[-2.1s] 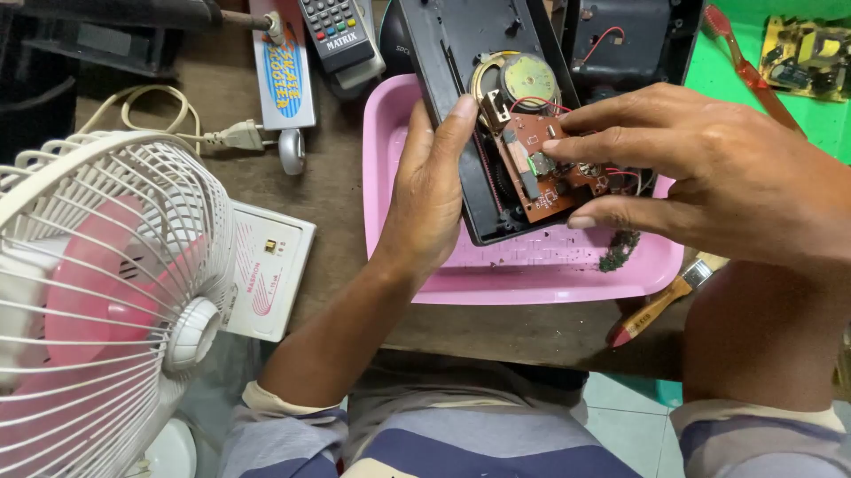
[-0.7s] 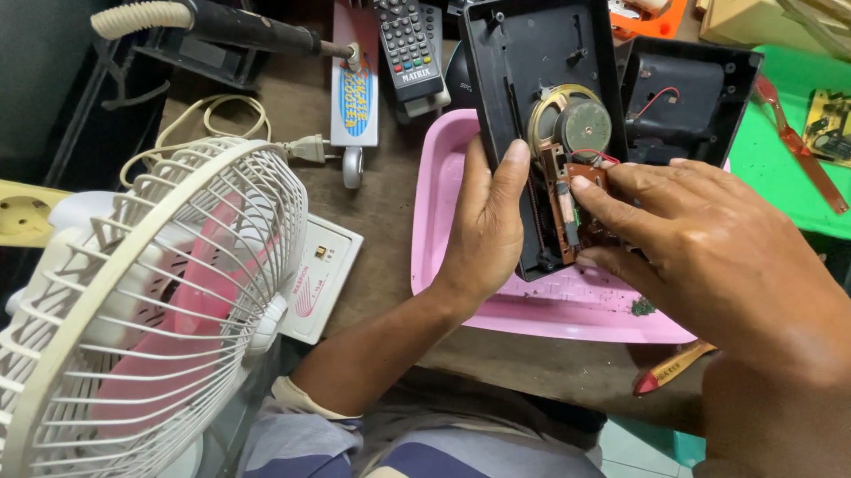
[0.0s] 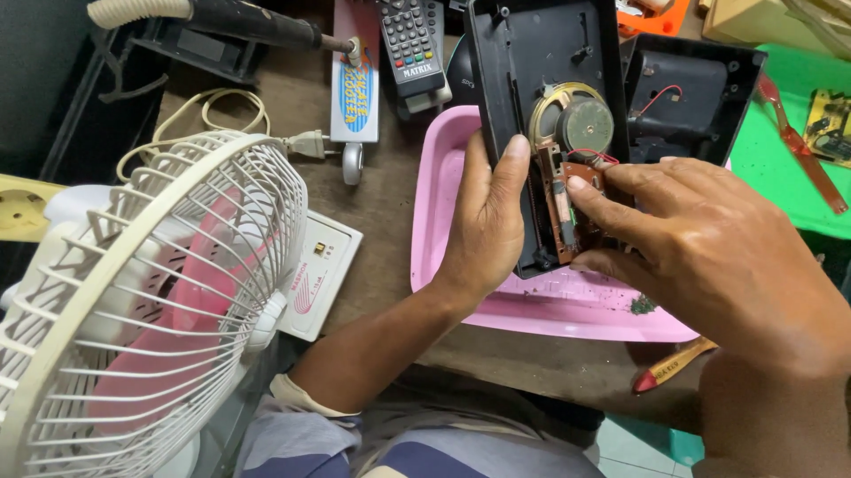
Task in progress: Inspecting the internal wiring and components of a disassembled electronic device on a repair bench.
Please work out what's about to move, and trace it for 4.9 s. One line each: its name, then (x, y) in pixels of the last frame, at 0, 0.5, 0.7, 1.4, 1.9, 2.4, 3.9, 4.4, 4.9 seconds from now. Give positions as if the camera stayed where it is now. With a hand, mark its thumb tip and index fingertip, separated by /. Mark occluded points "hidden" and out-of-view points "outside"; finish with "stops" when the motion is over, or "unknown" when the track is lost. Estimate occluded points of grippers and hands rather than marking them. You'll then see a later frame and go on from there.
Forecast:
radio front casing with speaker and circuit board: (555, 130) (548, 126) (551, 125) (558, 132) (558, 137) (560, 136) (554, 134) (570, 127) (577, 128)
left hand: (516, 142)/(526, 106) (517, 141)/(520, 108) (549, 163)/(529, 100) (574, 176)/(526, 105) (564, 167)/(534, 119) (566, 161)/(540, 120) (568, 167)/(531, 124) (584, 179)/(540, 117) (599, 193)/(558, 117)
right hand: (579, 264)/(575, 193) (577, 254)/(569, 185) (583, 254)/(573, 174) (631, 255)/(642, 160) (632, 249)/(620, 171) (635, 255)/(618, 170) (580, 208)/(573, 184) (717, 178)/(715, 123) (619, 210)/(612, 161)

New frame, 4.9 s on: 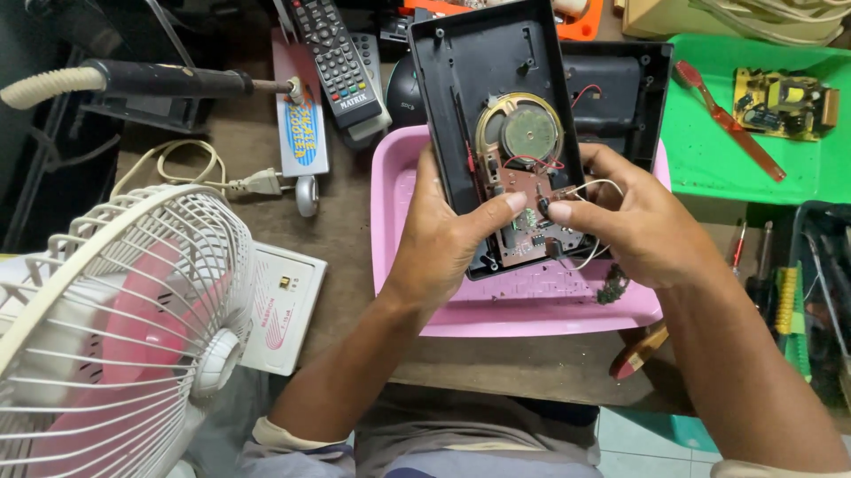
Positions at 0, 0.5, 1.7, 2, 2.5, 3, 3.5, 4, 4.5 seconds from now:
radio front casing with speaker and circuit board: (499, 137) (510, 135) (524, 137) (535, 143) (540, 150) (538, 151) (541, 150) (570, 140) (566, 147)
left hand: (519, 195)/(479, 129) (509, 183)/(490, 122) (540, 222)/(498, 153) (549, 227)/(504, 149) (533, 222)/(513, 148) (538, 226)/(520, 145) (535, 228)/(516, 148) (503, 174)/(546, 148) (525, 191)/(536, 163)
right hand: (553, 208)/(543, 162) (565, 209)/(552, 159) (568, 210)/(559, 172) (563, 209)/(558, 167) (542, 214)/(552, 172) (551, 248)/(563, 169) (540, 247)/(565, 165) (568, 227)/(579, 149) (576, 239)/(574, 167)

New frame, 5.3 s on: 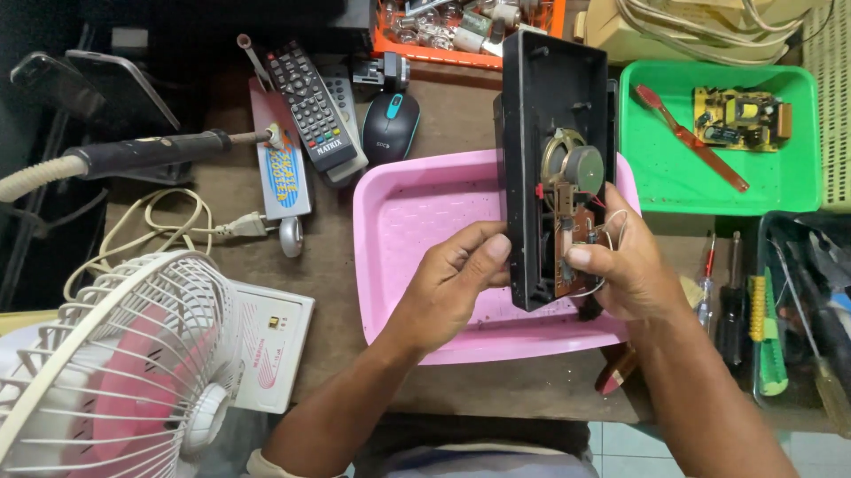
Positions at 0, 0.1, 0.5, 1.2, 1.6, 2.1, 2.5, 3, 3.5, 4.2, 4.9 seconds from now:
radio front casing with speaker and circuit board: (553, 170) (555, 170) (532, 180) (531, 192) (517, 245) (500, 260) (494, 283) (469, 280) (496, 258) (446, 258) (455, 249)
black radio back cover with battery compartment: (613, 149) (613, 149) (613, 149) (613, 149) (613, 149) (613, 149) (613, 149) (613, 149) (613, 149) (538, 186) (498, 169)
left hand: (506, 242)/(531, 230) (524, 260)/(526, 229) (529, 249)/(523, 227) (491, 284)/(517, 248) (566, 307)/(598, 287) (555, 314)/(570, 296) (556, 325)/(575, 308) (502, 303)/(526, 251) (513, 271)/(489, 247) (459, 236)/(448, 209) (455, 207)/(449, 208)
right hand: (558, 254)/(561, 177) (551, 254)/(564, 177) (527, 269)/(554, 196) (580, 254)/(558, 196) (587, 281)/(531, 223) (581, 221)/(533, 216) (587, 217)/(521, 227) (605, 211)/(576, 192) (649, 198)/(638, 186) (571, 194)/(572, 199) (566, 238)/(565, 208)

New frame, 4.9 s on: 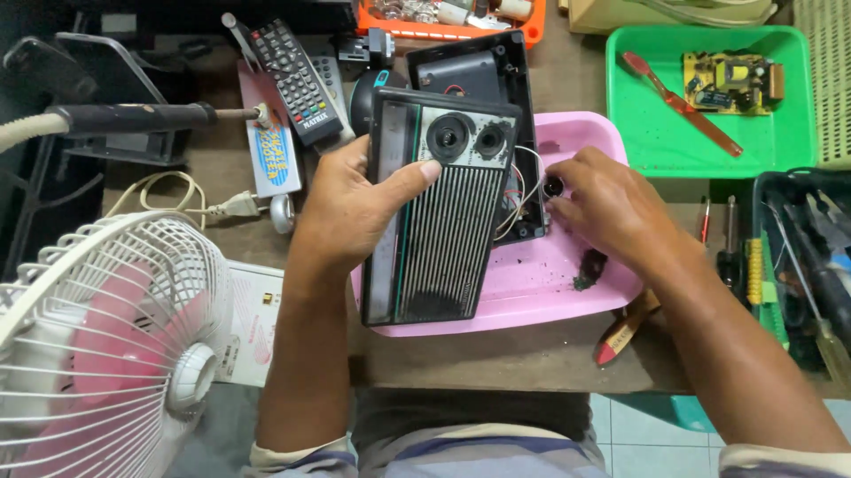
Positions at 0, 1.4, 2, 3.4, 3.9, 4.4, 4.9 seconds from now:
radio front casing with speaker and circuit board: (436, 207) (470, 196) (475, 198) (468, 204) stops
round black tuning knob: (553, 186) (531, 128) (520, 133) (523, 138) (521, 141) stops
left hand: (433, 163)/(429, 166) (506, 155)/(469, 165) (502, 158)/(467, 171) (499, 166)/(475, 171) (493, 155)/(476, 172) (488, 151)/(474, 173) (486, 151)/(477, 173)
right hand: (556, 207)/(554, 178) (541, 151)/(552, 113) (522, 148)/(529, 108) (518, 153)/(538, 121) (519, 153)/(525, 123) (507, 161)/(534, 119) (530, 153)/(512, 129)

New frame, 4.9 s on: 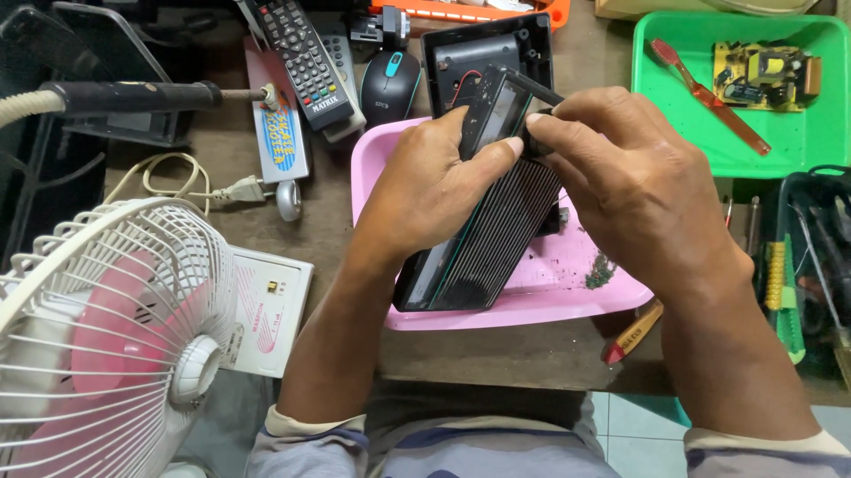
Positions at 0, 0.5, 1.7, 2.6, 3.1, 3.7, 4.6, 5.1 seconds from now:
radio front casing with speaker and circuit board: (479, 197) (481, 195) (484, 187) (493, 189) stops
round black tuning knob: (539, 134) (545, 134) (562, 128) (575, 130) (581, 129) (570, 131) (576, 129) (579, 128)
left hand: (507, 143)/(496, 166) (515, 145)/(483, 171) (524, 134)/(487, 146) (534, 139)/(499, 151) (551, 137)/(506, 157) (540, 123)/(531, 122) (542, 126)/(534, 124) (542, 112)/(526, 133)
right hand: (554, 146)/(536, 120) (531, 154)/(567, 122) (559, 150)/(576, 119) (563, 153)/(600, 135) (567, 150)/(608, 143) (568, 154)/(587, 127) (561, 150)/(600, 136) (566, 139)/(605, 141)

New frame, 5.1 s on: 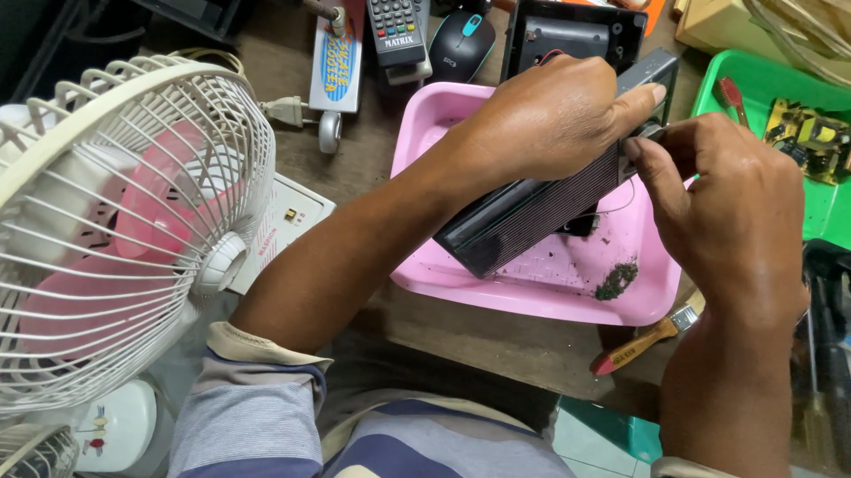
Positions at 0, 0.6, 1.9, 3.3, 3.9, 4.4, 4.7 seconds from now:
left hand: (635, 103)/(605, 123) (652, 94)/(578, 142) (649, 90)/(573, 136) (653, 91)/(579, 137) (653, 94)/(584, 139) (632, 114)/(611, 126) (656, 96)/(588, 134)
right hand: (633, 143)/(670, 155) (634, 147)/(678, 153) (628, 149)/(674, 153) (644, 137)/(680, 162) (648, 135)/(678, 166) (644, 137)/(676, 160) (669, 120)/(702, 128)

